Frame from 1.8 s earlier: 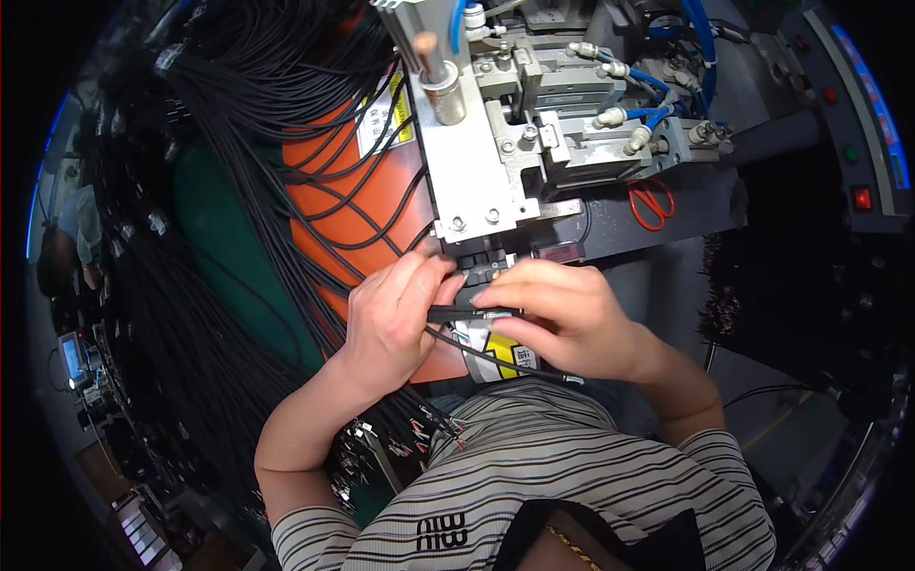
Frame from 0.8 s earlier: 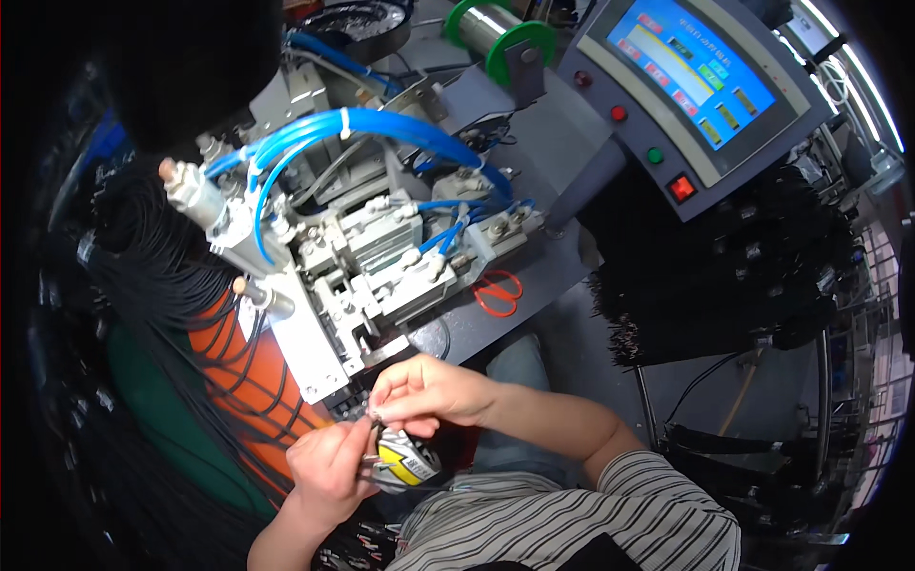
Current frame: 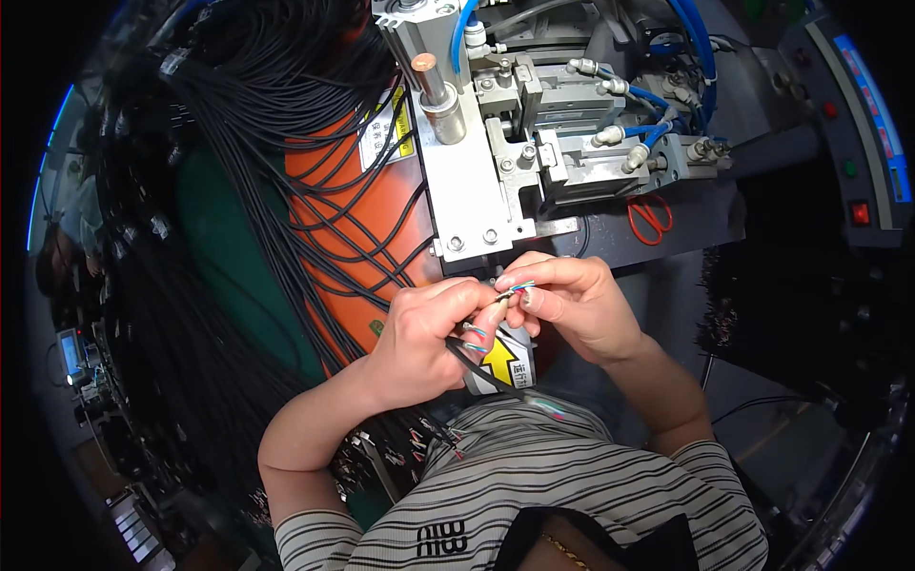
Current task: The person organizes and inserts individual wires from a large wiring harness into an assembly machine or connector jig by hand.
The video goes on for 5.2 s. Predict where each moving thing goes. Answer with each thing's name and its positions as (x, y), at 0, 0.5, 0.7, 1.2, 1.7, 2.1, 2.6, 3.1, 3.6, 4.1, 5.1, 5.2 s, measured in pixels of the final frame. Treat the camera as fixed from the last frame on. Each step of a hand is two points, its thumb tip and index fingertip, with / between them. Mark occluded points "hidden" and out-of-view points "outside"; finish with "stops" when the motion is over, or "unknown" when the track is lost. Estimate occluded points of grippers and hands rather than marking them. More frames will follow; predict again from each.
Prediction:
black cable with colored wire ends: (500, 295) (497, 289) (500, 292) (502, 277) (499, 278) (501, 277) (499, 273) (416, 252) stops
black cable with colored wire ends: hidden hidden hidden hidden hidden hidden hidden hidden (476, 319) (506, 307) (503, 288) (503, 289)
black cable with colored wire ends: (493, 381) (508, 373) (513, 369) (527, 361) (525, 375) (525, 376) (535, 357) (505, 406) (470, 458) (529, 427) (540, 390) (533, 393)
left hand: (497, 319)/(493, 309) (484, 312)/(490, 323) (494, 308)/(494, 326) (474, 319)/(495, 276) (478, 325)/(505, 283) (475, 343)/(509, 282) (472, 324)/(503, 278) (405, 322)/(435, 282) (458, 332)/(464, 306) (492, 320)/(499, 299) (501, 303)/(497, 293) (502, 303)/(499, 293)
right hand: (523, 296)/(497, 284) (518, 289)/(498, 280) (519, 291)/(500, 282) (525, 284)/(534, 281) (524, 285)/(527, 281) (524, 286)/(526, 276) (525, 277)/(525, 263) (534, 272)/(534, 268) (488, 325)/(478, 280) (514, 305)/(502, 302) (524, 288)/(499, 279) (523, 287)/(501, 278)

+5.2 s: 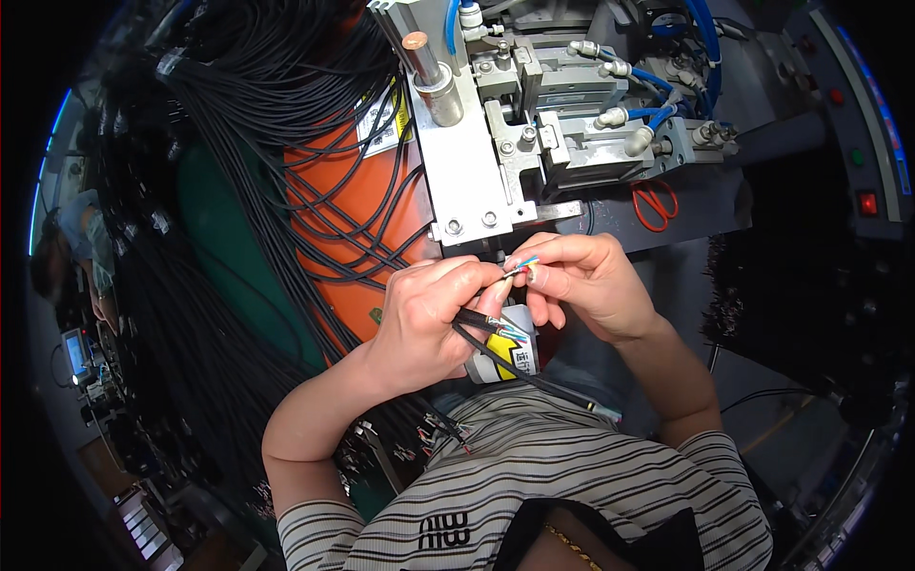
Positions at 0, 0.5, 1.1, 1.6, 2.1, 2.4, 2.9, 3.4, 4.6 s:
black cable with colored wire ends: (505, 276) (504, 278) (499, 281) (506, 262) (501, 262) (503, 260) (442, 262) (415, 233) (415, 233)
black cable with colored wire ends: hidden hidden hidden hidden hidden hidden (462, 334) (494, 348) (487, 334)
black cable with colored wire ends: (536, 383) (534, 361) (503, 315) (545, 359) (542, 374) (547, 362) (512, 392) (541, 396) (538, 376)
left hand: (505, 290)/(501, 280) (492, 305)/(486, 307) (490, 310)/(477, 317) (471, 308)/(496, 254) (476, 314)/(505, 265) (483, 309)/(507, 262) (428, 300)/(442, 272) (482, 300)/(481, 282) (499, 287)/(496, 283)
right hand: (526, 274)/(503, 264) (523, 272)/(508, 269) (517, 282)/(504, 277) (526, 268)/(539, 268) (526, 268)/(534, 266) (527, 265)/(526, 260) (533, 259)/(533, 250) (529, 268)/(515, 252) (529, 267)/(498, 258)

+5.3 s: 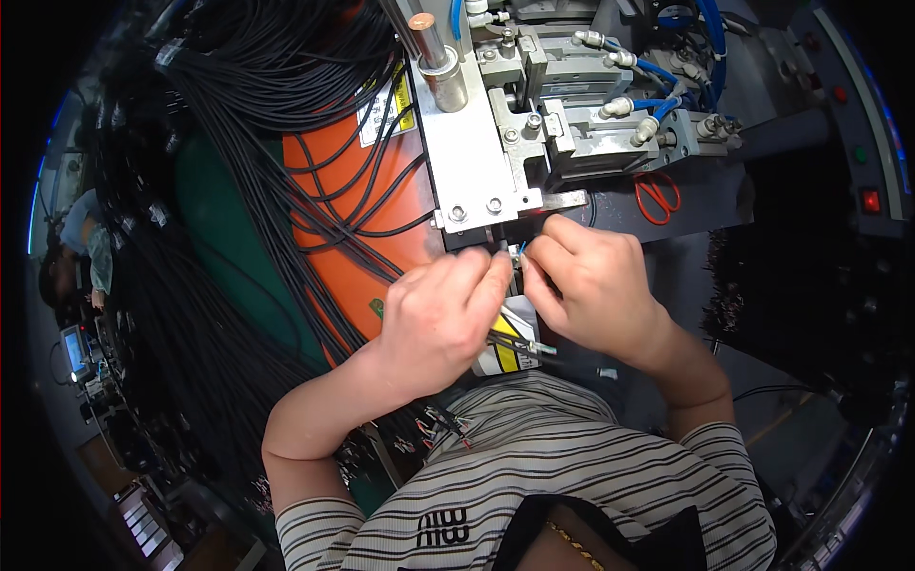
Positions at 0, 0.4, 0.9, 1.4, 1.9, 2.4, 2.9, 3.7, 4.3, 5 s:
black cable with colored wire ends: (510, 260) (503, 255) (510, 248) (508, 248) (444, 244) (418, 218) stops
black cable with colored wire ends: (510, 341) (508, 335) (523, 331) (521, 330) (457, 311) (507, 284) (521, 272) (509, 266) (514, 267) (509, 255)
black cable with colored wire ends: (550, 363) (548, 367) (555, 356) (550, 356) (506, 365) (544, 350) (551, 363) (504, 333) (470, 276) (546, 342)
left hand: (490, 299)/(505, 258) (482, 302)/(507, 258) (499, 294)/(505, 266) (496, 297)/(505, 260) (437, 285)/(450, 254) (495, 296)/(503, 278) (512, 292)/(514, 277) (505, 280)/(507, 277) (495, 279)/(504, 295) (476, 298)/(507, 255)
right hand: (535, 262)/(540, 260) (532, 263)/(536, 255) (534, 256)/(536, 249) (532, 260)/(527, 243) (536, 256)/(536, 242) (528, 280)/(520, 268) (522, 275)/(517, 253) (530, 267)/(507, 248) (525, 273)/(504, 256) (528, 261)/(538, 258)

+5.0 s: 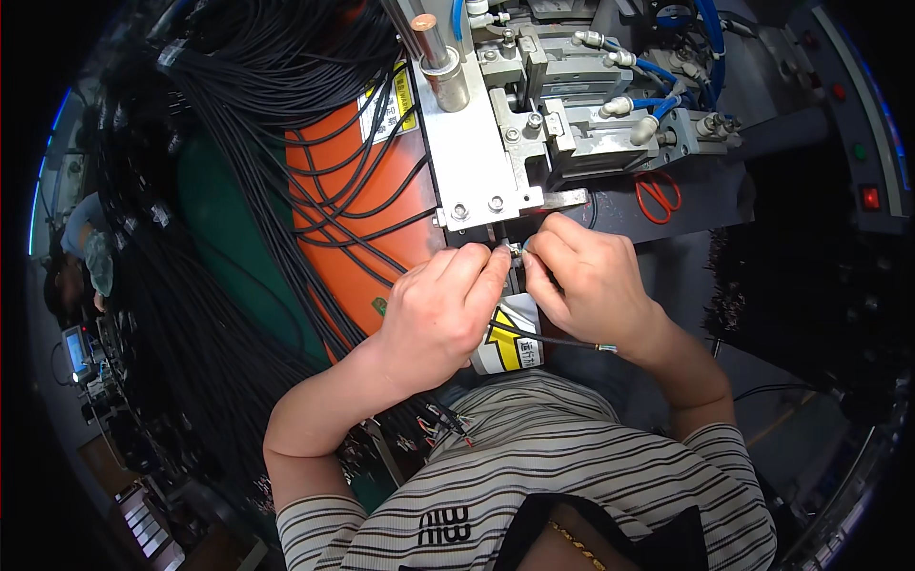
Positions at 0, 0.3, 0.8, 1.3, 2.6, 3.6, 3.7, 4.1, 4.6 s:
right hand: (530, 259)/(540, 256) (532, 258)/(535, 250) (533, 258)/(532, 247) (533, 253)/(530, 243) (534, 248)/(534, 236) (527, 256)/(523, 241) (527, 256)/(521, 239) (526, 254)/(521, 239) (530, 254)/(530, 237)

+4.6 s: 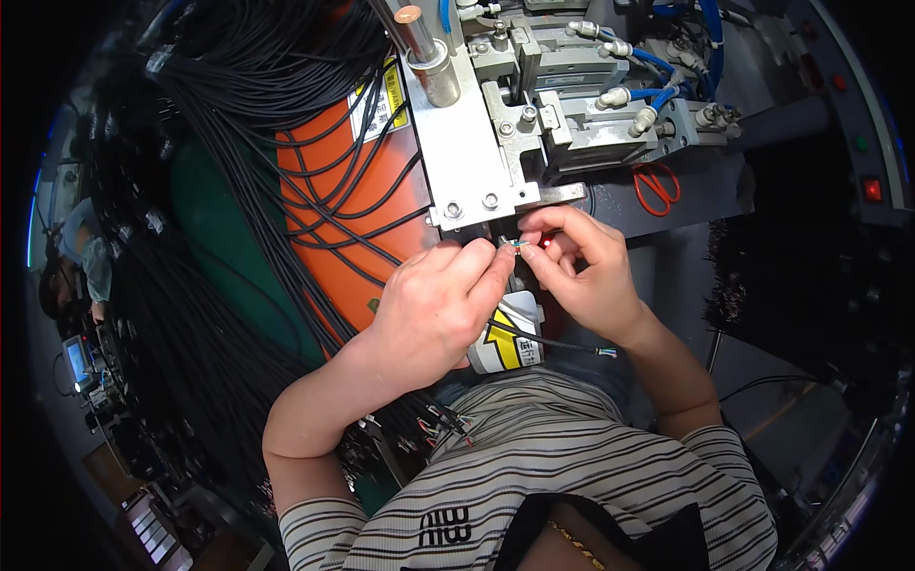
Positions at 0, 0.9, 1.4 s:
black cable with colored wire ends: (508, 244) (508, 240) (438, 242)
black cable with colored wire ends: (550, 343) (551, 338) (470, 322)
left hand: (485, 299)/(506, 249) (486, 293)/(511, 247) (426, 279)/(438, 256)

